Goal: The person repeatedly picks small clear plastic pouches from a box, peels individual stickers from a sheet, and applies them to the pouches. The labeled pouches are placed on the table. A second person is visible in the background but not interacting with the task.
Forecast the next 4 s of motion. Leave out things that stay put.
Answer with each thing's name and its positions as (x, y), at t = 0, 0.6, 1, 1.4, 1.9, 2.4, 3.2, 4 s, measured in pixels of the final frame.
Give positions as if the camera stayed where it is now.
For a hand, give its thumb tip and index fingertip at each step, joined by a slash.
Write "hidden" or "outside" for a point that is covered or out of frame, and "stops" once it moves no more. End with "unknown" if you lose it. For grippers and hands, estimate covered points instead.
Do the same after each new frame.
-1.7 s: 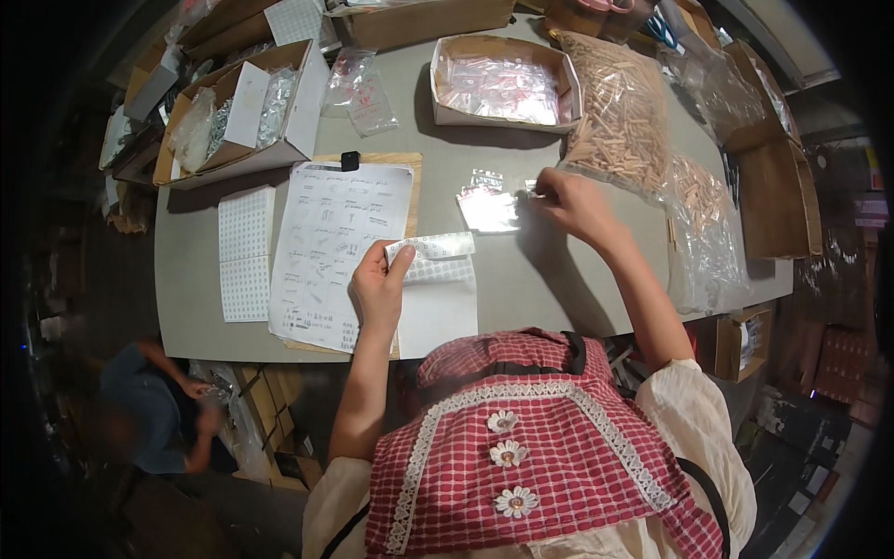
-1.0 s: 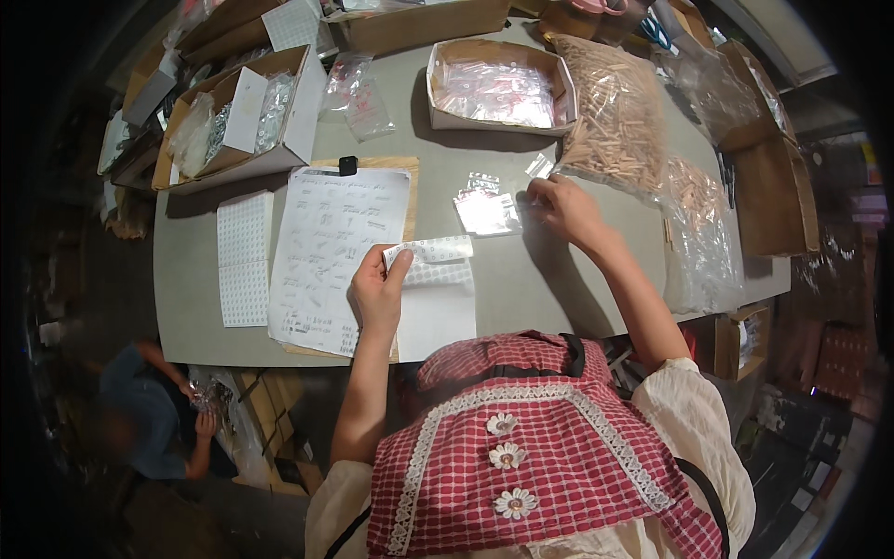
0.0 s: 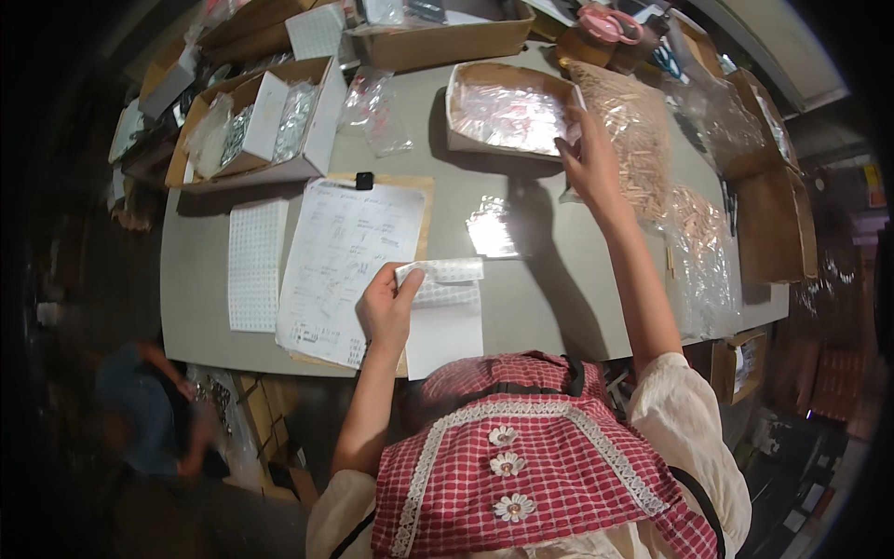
small clear plastic pouch: hidden hidden hidden (511, 235) (535, 195) (520, 132) hidden hidden
left hand: (418, 272)/(416, 270) (419, 267)/(416, 287) (413, 265)/(409, 289) (415, 265)/(415, 282) (414, 266)/(417, 273) (410, 261)/(415, 266) (443, 272)/(438, 279) (396, 271)/(401, 283)
right hand: (554, 147)/(561, 124) (450, 272)/(443, 259) (460, 275)/(454, 257) (526, 244)/(530, 234) (549, 198)/(546, 188) (516, 162)/(521, 140) (463, 275)/(464, 259) (509, 245)/(513, 240)

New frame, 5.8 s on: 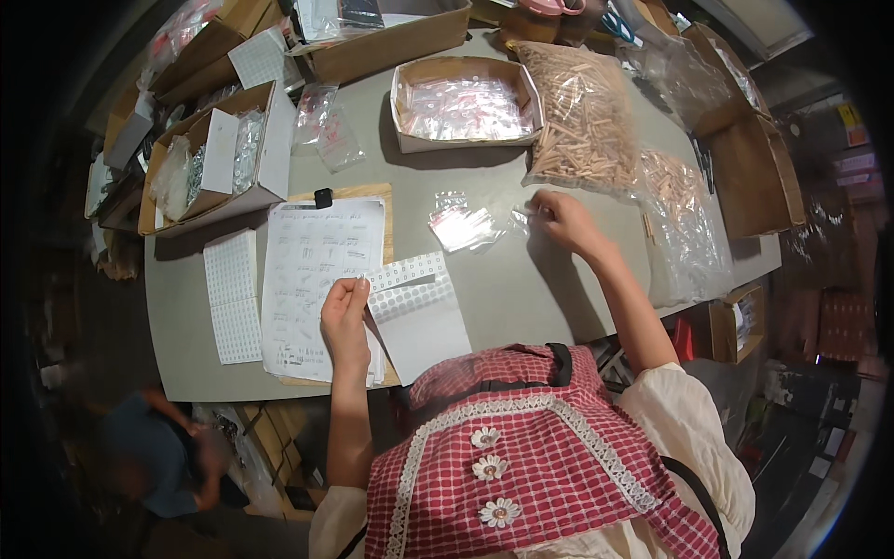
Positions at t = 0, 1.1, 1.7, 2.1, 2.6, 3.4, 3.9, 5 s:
white sticker sheet: (418, 307) (461, 310) (396, 307) (399, 302) (402, 304) (439, 290) (449, 309) (420, 313)
small clear plastic pouch: (525, 218) (497, 191) (497, 191) (497, 191) (507, 185) hidden hidden hidden
small clear plastic pouch: hidden hidden (481, 220) (490, 208) (501, 193) hidden hidden hidden
left hand: (365, 281)/(370, 288) (431, 272)/(437, 274) (330, 296)/(341, 300) (334, 294)/(342, 298) (335, 293)/(345, 298) (387, 279)/(388, 275) (441, 288)/(437, 281) (397, 283)/(393, 288)
right hand: (535, 218)/(536, 206) (473, 278)/(459, 265) (496, 235)/(497, 224) (500, 217)/(494, 204) (522, 194)/(517, 181) (458, 265)/(455, 233) (472, 281)/(474, 270) (499, 226)/(498, 216)

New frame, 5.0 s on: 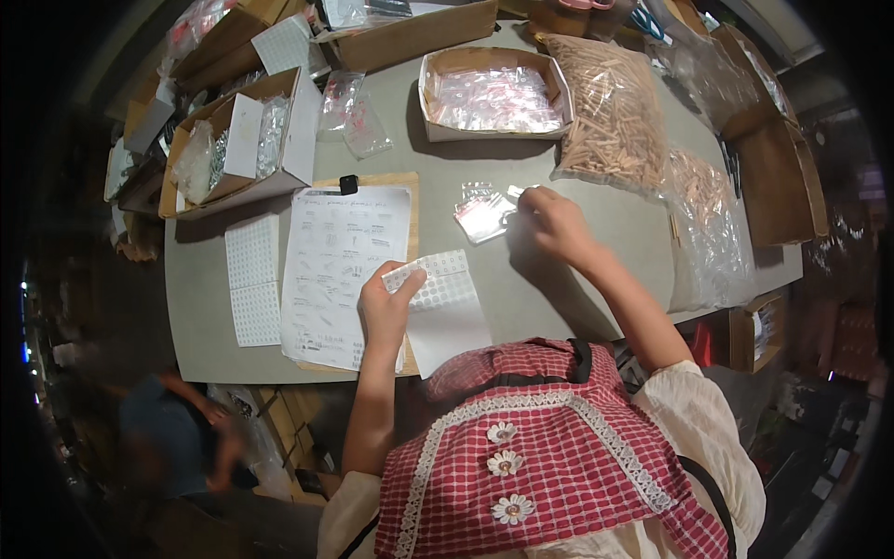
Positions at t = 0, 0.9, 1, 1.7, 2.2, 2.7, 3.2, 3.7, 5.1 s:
white sticker sheet: (443, 303) (443, 300) (443, 299) (444, 297) (445, 295) (462, 295) stops
small clear plastic pouch: (513, 203) (529, 200) (523, 200) (554, 198) (541, 150) hidden hidden hidden hidden
right hand: (526, 219)/(524, 209) (554, 204)/(559, 192) (535, 209)/(537, 198) (553, 190)/(560, 190) (551, 153)/(556, 155) (492, 259)/(489, 240) (511, 247)/(509, 236) (526, 206)/(527, 197) (458, 260)/(454, 246)

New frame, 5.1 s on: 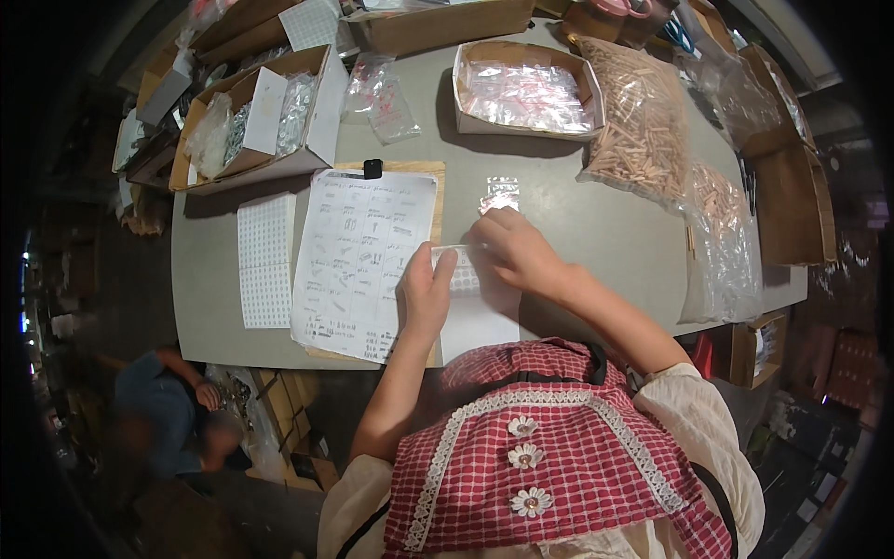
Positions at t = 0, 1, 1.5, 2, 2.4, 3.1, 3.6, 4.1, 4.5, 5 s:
white sticker sheet: (478, 293) (481, 291) (480, 286) (487, 286) (498, 289) (498, 290) (493, 297) (490, 297) (501, 284) (502, 301)
small clear plastic pouch: hidden (553, 188) (564, 144) hidden hidden hidden hidden hidden hidden hidden
small clear plastic pouch: hidden (535, 190) (535, 190) (535, 190) (535, 190) (535, 190) (535, 190) (535, 190) (534, 183) (565, 175)
left hand: (449, 254)/(448, 260) (444, 252)/(448, 255) (450, 252)/(443, 229) (464, 265)/(461, 232) (458, 251)/(462, 243) (481, 267)/(472, 246) (483, 265)/(478, 260) (471, 255)/(474, 248) (472, 255)/(474, 246) (490, 257)/(486, 267)
right hand: (481, 255)/(478, 240) (556, 199)/(561, 190) (574, 143)/(578, 149) (509, 254)/(497, 235) (516, 245)/(493, 239) (526, 275)/(509, 245) (509, 263)/(511, 251) (516, 267)/(509, 255) (548, 190)/(552, 184) (512, 264)/(508, 248)

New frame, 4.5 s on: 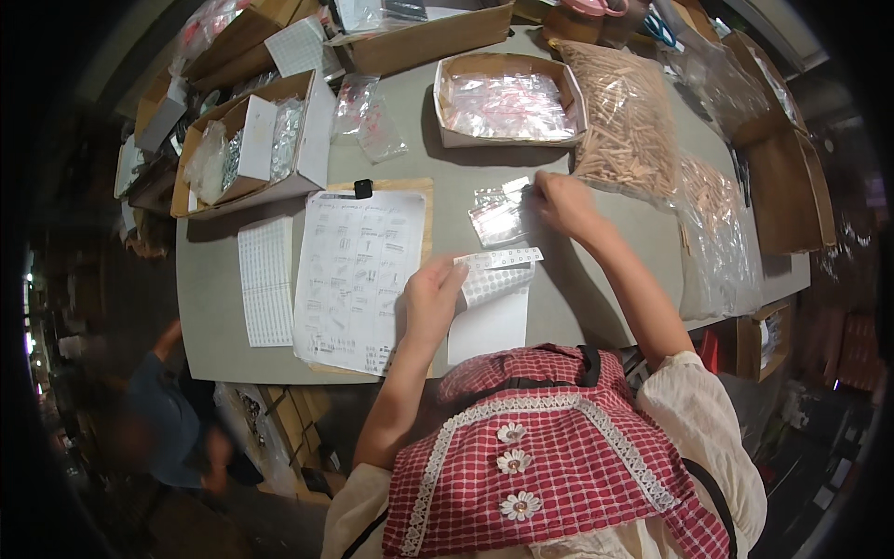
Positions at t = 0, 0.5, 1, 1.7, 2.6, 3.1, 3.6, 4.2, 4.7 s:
white sticker sheet: (493, 293) (494, 310) (494, 305) (511, 301) (510, 310) (514, 301) (506, 300) (486, 307) (487, 312)
small clear plastic pouch: hidden hidden hidden (505, 223) (543, 201) stops
small clear plastic pouch: hidden hidden hidden hidden hidden (516, 216) (526, 202) stops
left hand: (463, 266)/(466, 258) (480, 267)/(477, 277) (476, 267)/(477, 284) (487, 274)/(490, 283) (493, 270)/(499, 276) (487, 274)/(493, 285) (470, 273)/(473, 280) (479, 275)/(480, 270) (487, 281)/(482, 281)
right hand: (537, 197)/(541, 190) (501, 273)/(496, 258) (515, 268)/(508, 255) (519, 223)/(519, 208) (513, 273)/(510, 263) (530, 228)/(525, 221) (544, 207)/(558, 203) (524, 278)/(518, 271) (507, 283)/(509, 269)

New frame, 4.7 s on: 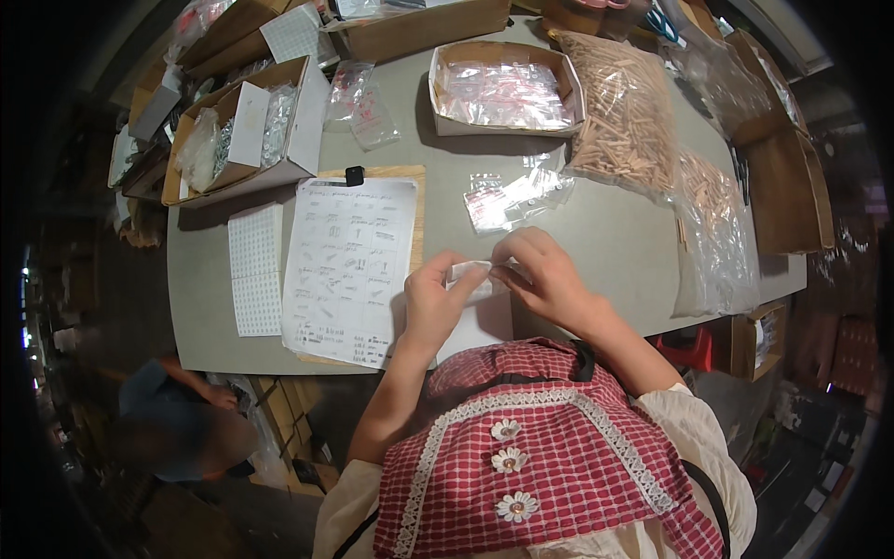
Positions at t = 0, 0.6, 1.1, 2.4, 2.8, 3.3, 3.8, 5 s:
small clear plastic pouch: (545, 165) (544, 174) (543, 178) (537, 95) hidden hidden hidden hidden
small clear plastic pouch: (548, 184) (545, 193) (543, 196) (537, 98) hidden hidden hidden hidden
small clear plastic pouch: (525, 194) (520, 196) (537, 225) (533, 103) hidden hidden hidden hidden
small clear plastic pouch: hidden hidden hidden (484, 207) (484, 207) (484, 207) (484, 207) (531, 198)
left hand: (479, 272)/(473, 272) (478, 270)/(473, 270) (447, 266)/(446, 264) (438, 267)/(435, 261) (449, 274)/(445, 269) (471, 278)/(462, 261) (471, 270)/(469, 262) (483, 264)/(479, 259)
right hand: (499, 274)/(501, 260) (517, 208)/(512, 198) (556, 241)/(548, 179) (549, 114)/(538, 92) (486, 276)/(488, 246) (499, 270)/(496, 258) (502, 272)/(493, 258) (549, 212)/(551, 207)

